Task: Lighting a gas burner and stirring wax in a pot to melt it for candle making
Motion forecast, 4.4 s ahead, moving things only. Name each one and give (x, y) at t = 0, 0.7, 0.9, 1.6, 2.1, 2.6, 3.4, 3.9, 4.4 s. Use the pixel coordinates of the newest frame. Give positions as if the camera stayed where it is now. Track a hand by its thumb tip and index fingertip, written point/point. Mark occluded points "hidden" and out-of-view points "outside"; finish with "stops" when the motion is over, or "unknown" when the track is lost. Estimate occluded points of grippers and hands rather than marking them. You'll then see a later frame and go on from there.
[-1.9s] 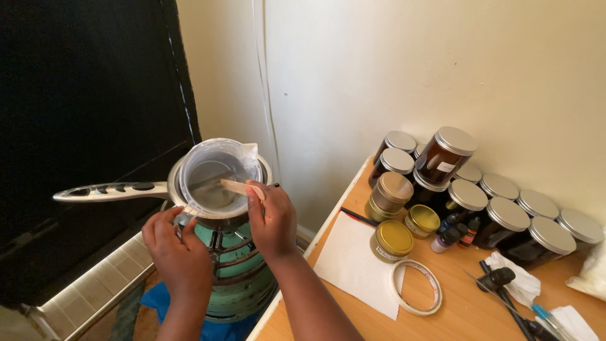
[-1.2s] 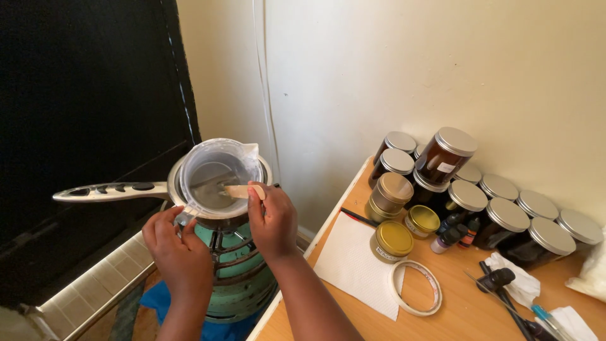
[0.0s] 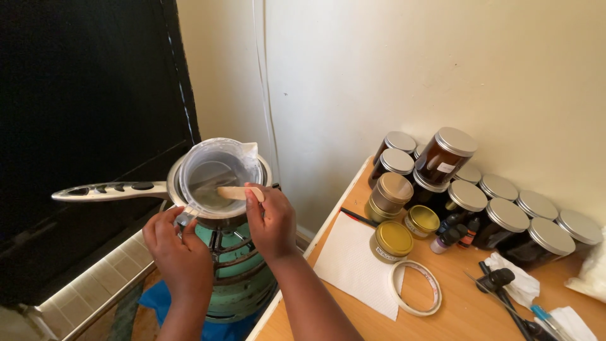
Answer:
wooden stirring stick: (240, 193) (240, 196) (244, 190) (248, 179) (244, 183) (245, 179) stops

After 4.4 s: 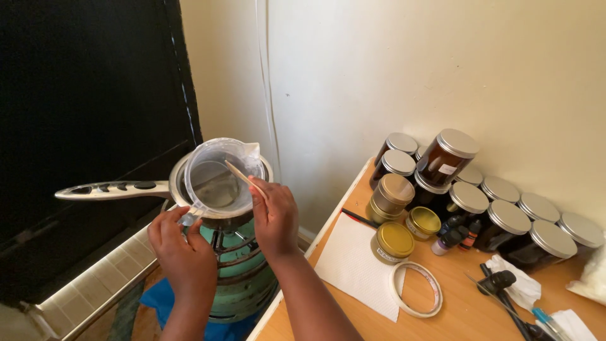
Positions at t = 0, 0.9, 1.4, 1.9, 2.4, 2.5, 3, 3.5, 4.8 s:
wooden stirring stick: (244, 178) (246, 188) (242, 186) (240, 191) (246, 184) (249, 182) (239, 196) (246, 189) (249, 179)
right hand: (253, 192)/(250, 179) (248, 194)/(246, 185) (246, 195)/(242, 184) (254, 195)/(248, 187) (253, 193)/(250, 182) (257, 192)/(253, 181) (248, 197)/(243, 191) (252, 192)/(249, 183) (256, 191)/(253, 180)

